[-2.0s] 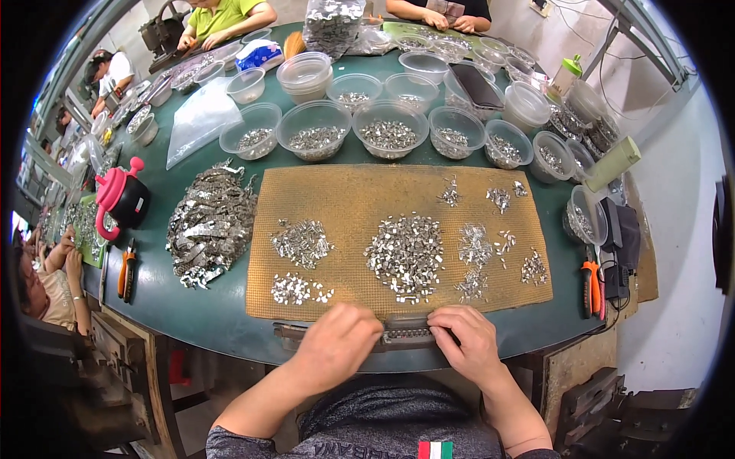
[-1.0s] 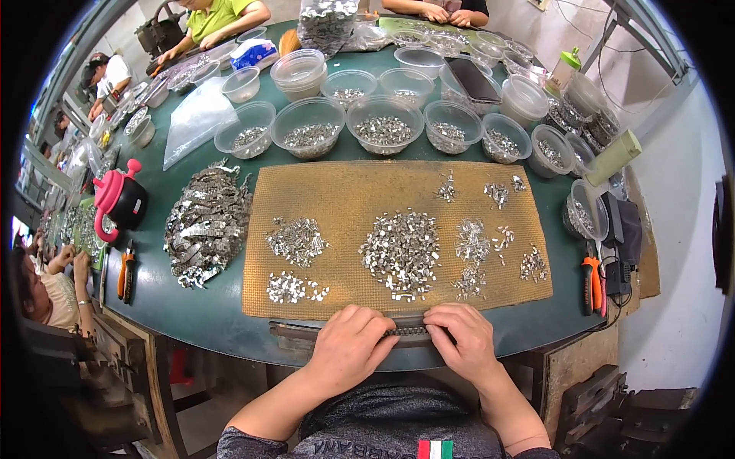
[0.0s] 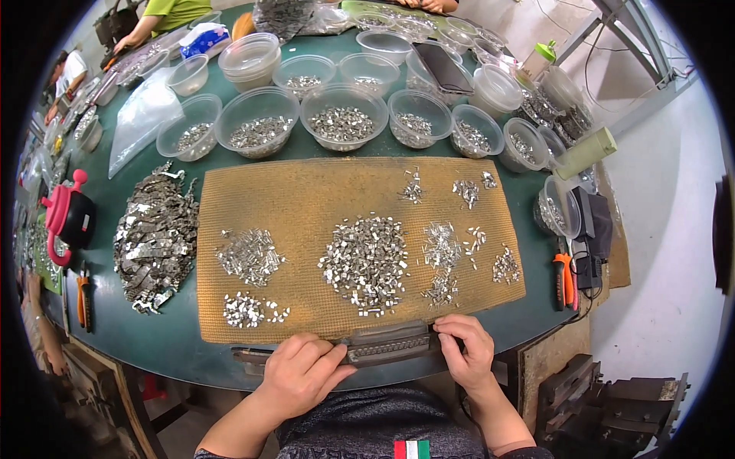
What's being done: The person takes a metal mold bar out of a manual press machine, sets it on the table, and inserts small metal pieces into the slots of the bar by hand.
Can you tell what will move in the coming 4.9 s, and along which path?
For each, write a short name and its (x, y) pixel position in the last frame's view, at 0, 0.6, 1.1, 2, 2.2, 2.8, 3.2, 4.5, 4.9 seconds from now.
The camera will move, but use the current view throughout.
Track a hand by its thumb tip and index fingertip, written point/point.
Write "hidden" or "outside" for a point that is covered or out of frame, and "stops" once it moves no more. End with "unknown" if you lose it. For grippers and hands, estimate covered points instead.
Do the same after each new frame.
left hand: (349, 369)/(343, 348) (349, 372)/(347, 349) (354, 342)/(361, 322) (378, 323)/(388, 309) (381, 320)/(384, 311) (380, 319)/(379, 311) (384, 319)/(383, 315) (387, 321)/(384, 315) (380, 326)/(379, 319)
right hand: (437, 334)/(439, 327) (435, 323)/(436, 313) (413, 331)/(399, 318) (418, 313)/(420, 306) (427, 331)/(430, 324) (418, 323)/(418, 317) (408, 316)/(412, 311) (419, 340)/(420, 334) (400, 310)/(405, 307)

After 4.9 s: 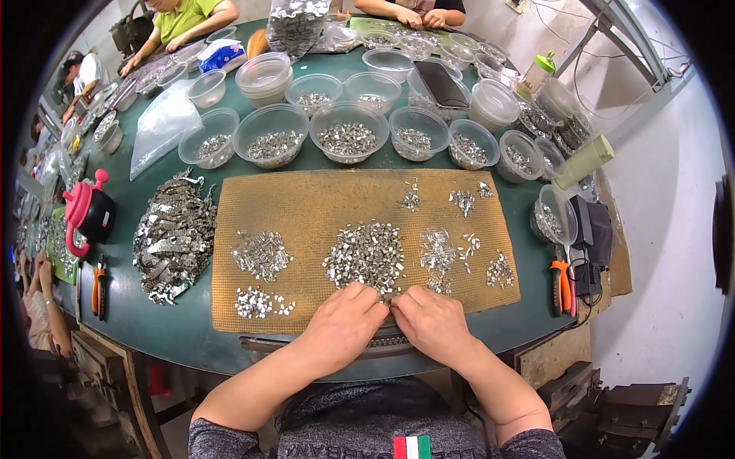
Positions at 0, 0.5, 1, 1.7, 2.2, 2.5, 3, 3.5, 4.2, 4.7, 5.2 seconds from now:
left hand: (377, 323)/(376, 317) (377, 320)/(376, 312) (358, 332)/(359, 322) (364, 339)/(364, 330) (382, 344)/(381, 337) (393, 346)/(395, 339) (373, 321)/(380, 309) (382, 311)/(380, 306) (369, 337)/(366, 332) (380, 346)/(382, 339) (350, 318)/(350, 310)
right hand: (397, 309)/(401, 306) (410, 343)/(412, 336) (395, 321)/(399, 314) (403, 341)/(404, 332) (395, 306)/(395, 299) (398, 312)/(401, 305) (405, 319)/(406, 310) (404, 318)/(409, 312) (405, 323)/(405, 316) (400, 321)/(402, 315) (387, 345)/(386, 338)

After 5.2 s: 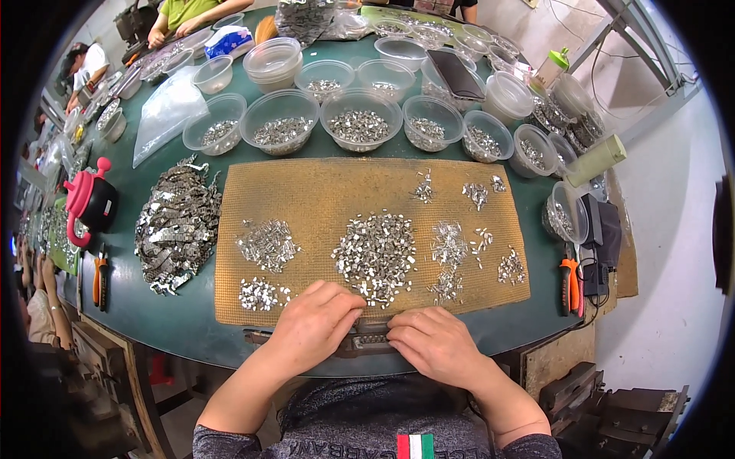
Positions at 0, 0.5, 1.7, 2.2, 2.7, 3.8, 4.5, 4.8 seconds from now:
left hand: (359, 313)/(360, 304) (371, 311)/(370, 303) (351, 326)/(353, 318) (357, 330)/(356, 322) (367, 346)/(365, 340) (358, 339)/(361, 331) stops
right hand: (396, 341)/(395, 334) (414, 293)/(412, 286) (409, 302)/(409, 293) (406, 299)/(406, 294) (403, 310)/(410, 307) (387, 342)/(386, 332) (412, 290)/(413, 282) (411, 286)/(414, 281)

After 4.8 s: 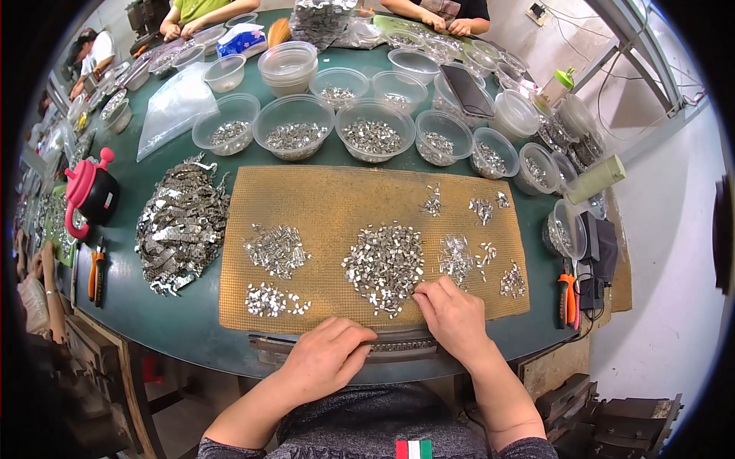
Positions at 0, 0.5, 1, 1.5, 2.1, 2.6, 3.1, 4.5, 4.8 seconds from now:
left hand: (365, 349)/(371, 337) (373, 321)/(374, 312) (370, 323)/(366, 317) (369, 349)/(373, 342) (372, 350)/(374, 344) (373, 349)/(374, 343) (373, 352)/(376, 344) (379, 354)/(386, 346) (381, 353)/(383, 346)
right hand: (417, 297)/(420, 292) (405, 332)/(407, 327) (388, 351)/(386, 343) (395, 351)/(393, 342) (395, 351)/(394, 341) (408, 345)/(408, 338) unknown

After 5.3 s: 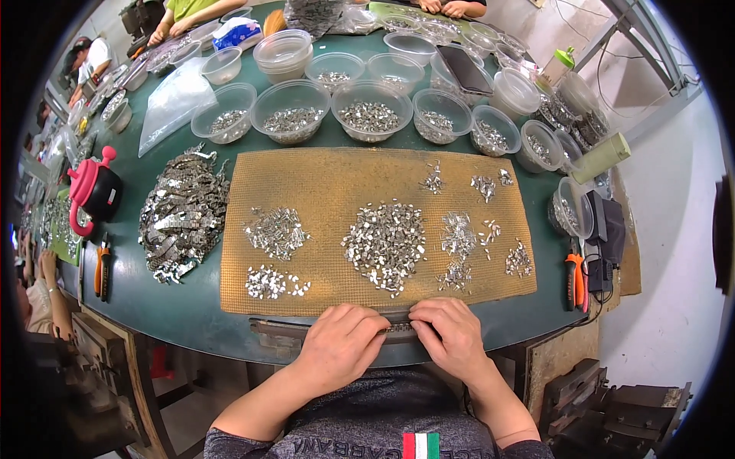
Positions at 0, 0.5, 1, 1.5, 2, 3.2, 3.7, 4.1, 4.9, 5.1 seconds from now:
slotted metal mold bar with hinged handle: (396, 328) (396, 328) (396, 328) (396, 328) (396, 328) (395, 331) (398, 339) (436, 333) (406, 344) (405, 338)
left hand: (381, 335)/(384, 324) (367, 331)/(372, 322) (365, 328)/(373, 320) (364, 327)/(371, 319) (374, 334)/(375, 322) (286, 339)/(279, 319) (324, 393)/(307, 377) (410, 347)/(422, 326) (359, 356)/(358, 340) (362, 349)/(361, 333)

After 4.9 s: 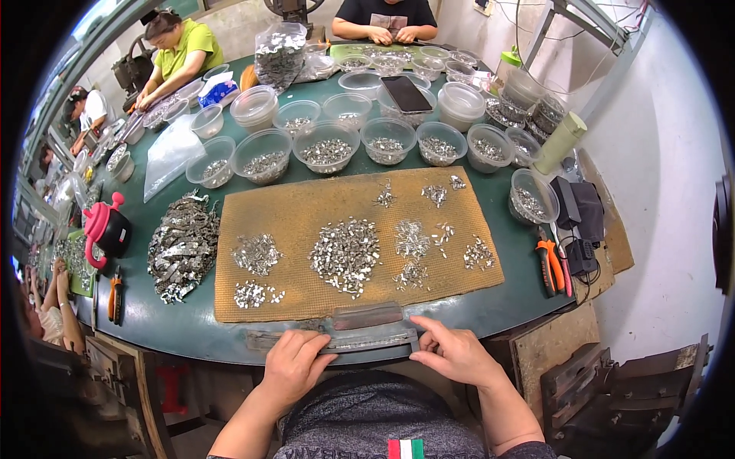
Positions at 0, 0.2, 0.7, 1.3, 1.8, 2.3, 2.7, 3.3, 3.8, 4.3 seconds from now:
left hand: (332, 357)/(326, 338) (335, 350)/(329, 332) (341, 354)/(329, 332) (335, 348)/(329, 331) (300, 318)/(297, 306) (283, 265)/(282, 259) (283, 274)/(279, 269) (294, 314)/(293, 308) (301, 319)/(298, 310) (304, 320)/(301, 310)
right hand: (412, 356)/(412, 329) (412, 352)/(410, 322) (407, 239)/(405, 230) (397, 206)/(401, 203) (416, 220)/(415, 215) (418, 306)/(415, 300) (410, 335)/(405, 327) stops

